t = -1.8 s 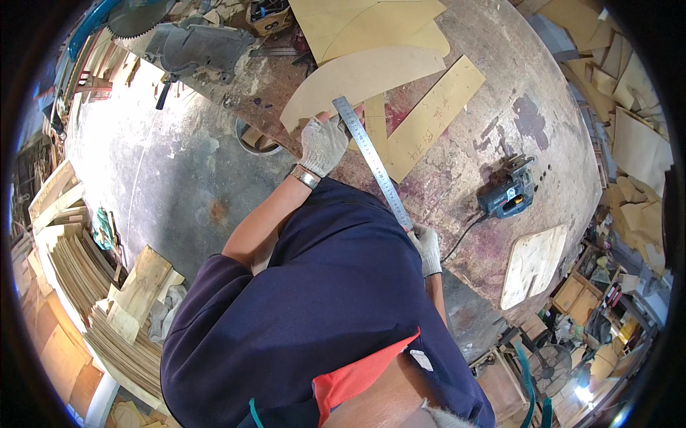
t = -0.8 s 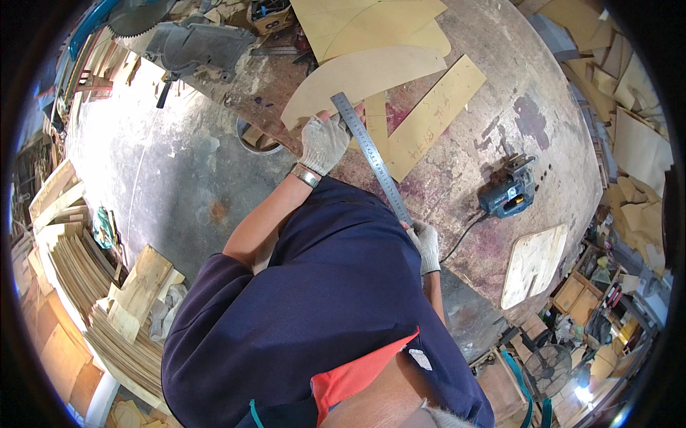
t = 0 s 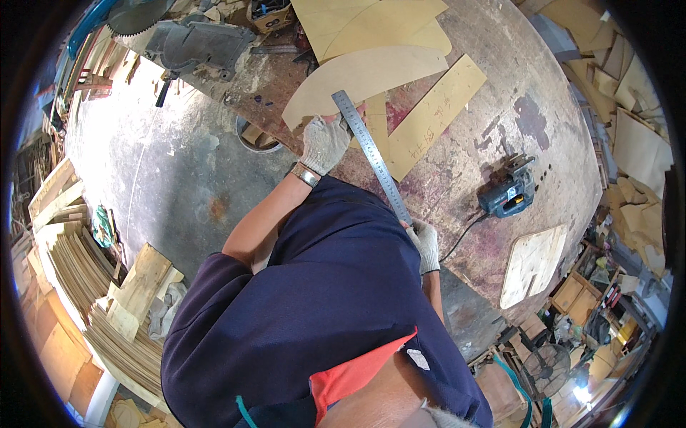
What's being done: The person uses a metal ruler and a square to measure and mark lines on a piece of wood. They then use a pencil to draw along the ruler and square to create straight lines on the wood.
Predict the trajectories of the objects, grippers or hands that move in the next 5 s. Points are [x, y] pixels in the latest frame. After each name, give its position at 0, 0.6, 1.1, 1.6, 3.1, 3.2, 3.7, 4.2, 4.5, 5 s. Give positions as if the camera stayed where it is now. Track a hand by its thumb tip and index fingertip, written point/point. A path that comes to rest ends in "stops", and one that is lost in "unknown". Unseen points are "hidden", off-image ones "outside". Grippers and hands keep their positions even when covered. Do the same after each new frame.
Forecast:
long steel ruler: [390, 189] [390, 189] [393, 187] [389, 188] [440, 195] [442, 192] [467, 159] stops
curved tan template with red writing: [360, 73] [360, 72] [359, 71] [359, 72] [360, 118] stops
left hand: [332, 115]/[351, 101] [331, 117]/[354, 106] [332, 114]/[337, 101] [316, 110]/[336, 101] [349, 175]/[347, 157] [344, 174]/[344, 156] [345, 173]/[345, 155] [336, 144]/[342, 120] [335, 144]/[337, 123] [337, 144]/[338, 125]
right hand: [401, 222]/[410, 232] [400, 221]/[408, 232] [401, 221]/[406, 231] [399, 222]/[406, 232] [425, 209]/[417, 223] [431, 200]/[424, 214] [429, 162]/[448, 161] [421, 163]/[438, 159] stops

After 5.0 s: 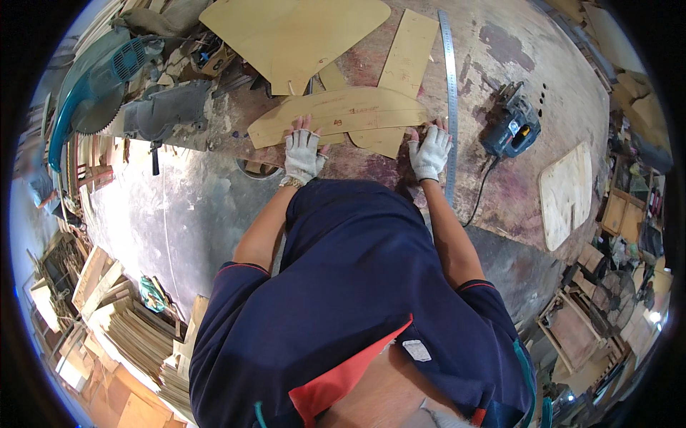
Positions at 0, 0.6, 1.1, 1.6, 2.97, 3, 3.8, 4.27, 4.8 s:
long steel ruler: [452, 116] [452, 116] [452, 116] [452, 116] [462, 133] [468, 133] [416, 191] stops
curved tan template with red writing: [338, 111] [338, 111] [338, 111] [338, 111] [379, 112] [383, 109] [413, 75] stops
left hand: [326, 146]/[319, 128] [327, 146]/[320, 128] [327, 146]/[320, 130] [328, 147]/[319, 132] [296, 144]/[294, 141] [300, 143]/[298, 140] [344, 106]/[348, 107] stops
right hand: [414, 133]/[431, 125] [416, 131]/[431, 123] [416, 132]/[430, 124] [416, 133]/[430, 124] [461, 148]/[458, 160] [464, 150]/[460, 163] [432, 222]/[441, 235] stops

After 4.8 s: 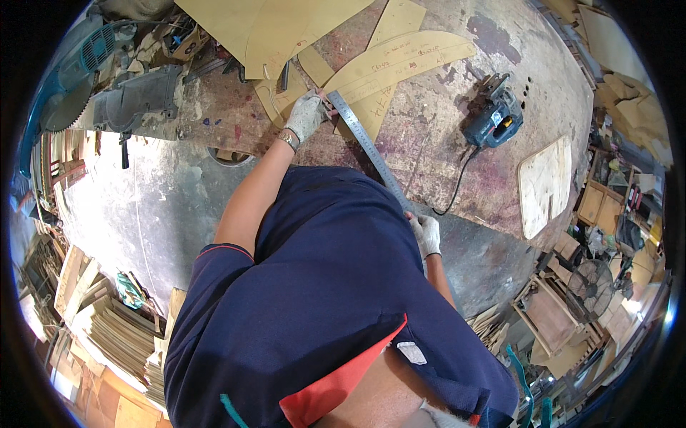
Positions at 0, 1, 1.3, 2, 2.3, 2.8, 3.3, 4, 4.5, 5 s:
left hand: [321, 90]/[326, 92] [320, 90]/[325, 91] [318, 88]/[325, 91] [303, 83]/[322, 84] [303, 84]/[321, 86] [301, 84]/[318, 90] [302, 84]/[322, 88] [315, 87]/[324, 88] [320, 95]/[324, 87] [324, 99]/[324, 86]

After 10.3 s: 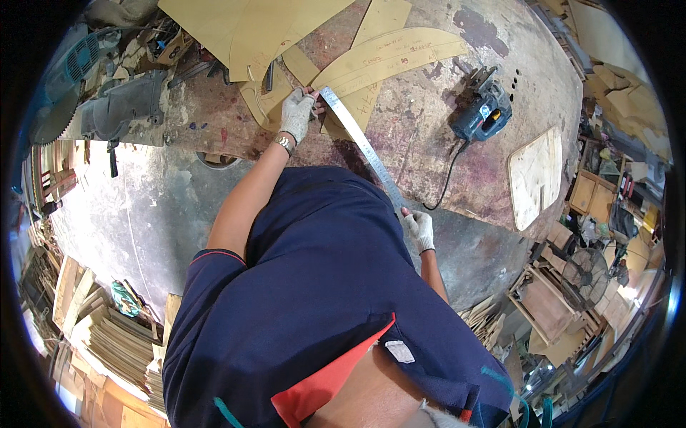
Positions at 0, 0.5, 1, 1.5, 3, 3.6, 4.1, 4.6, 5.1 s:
long steel ruler: [383, 175] [386, 176] [383, 176] [383, 175] [380, 176] [378, 175] [378, 175] [421, 157] [433, 146]
curved tan template with red writing: [385, 57] [385, 57] [385, 57] [385, 57] [385, 56] [385, 56] [387, 54] [385, 56] [358, 66]
left hand: [317, 93]/[312, 90] [315, 93]/[312, 88] [314, 93]/[312, 88] [315, 94]/[311, 88] [314, 94]/[312, 88] [313, 94]/[310, 88] [312, 94]/[311, 89] [317, 90]/[312, 89] [283, 104]/[282, 106]
right hand: [403, 209]/[408, 224] [403, 209]/[407, 223] [401, 208]/[407, 222] [401, 207]/[409, 221] [398, 208]/[406, 222] [396, 209]/[403, 222] [397, 208]/[404, 221] [419, 192]/[414, 208] [428, 171]/[417, 189]

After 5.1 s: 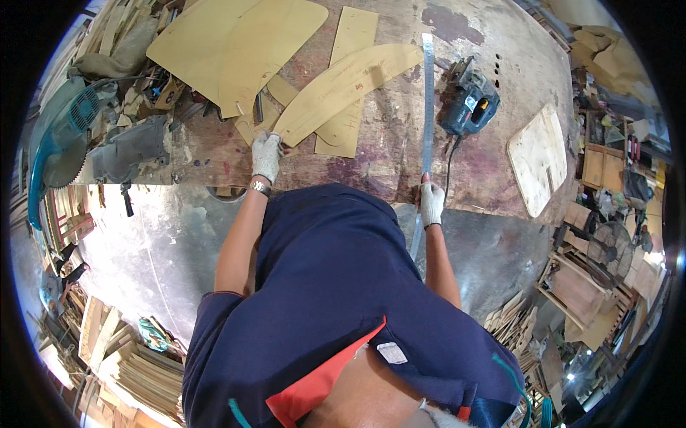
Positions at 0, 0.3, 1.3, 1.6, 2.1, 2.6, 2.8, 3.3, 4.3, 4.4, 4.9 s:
long steel ruler: [428, 148] [424, 139] [424, 140] [424, 139] [425, 138] [424, 138] [422, 129] [409, 133] [431, 107] [431, 107] [432, 98]
curved tan template with red writing: [341, 85] [331, 98] [328, 116] [313, 89] [318, 113] [321, 116] [322, 114] [322, 114] [322, 121] [321, 125] [312, 140]
left hand: [277, 132]/[276, 134] [262, 143]/[258, 140] [256, 163]/[255, 162] [268, 159]/[266, 157] [250, 161]/[240, 151] [251, 169]/[238, 155] [267, 161]/[247, 150] [248, 174]/[238, 171] [255, 175]/[249, 167] [252, 176]/[246, 167] [235, 181]/[224, 170]
right hand: [427, 174]/[420, 193] [422, 162]/[412, 180] [421, 161]/[416, 178] [422, 161]/[414, 177] [423, 160]/[415, 178] [422, 161]/[414, 178] [423, 142]/[418, 154] [407, 171]/[404, 179] [403, 128]/[398, 130] [404, 128]/[399, 130] [421, 127]/[426, 130]

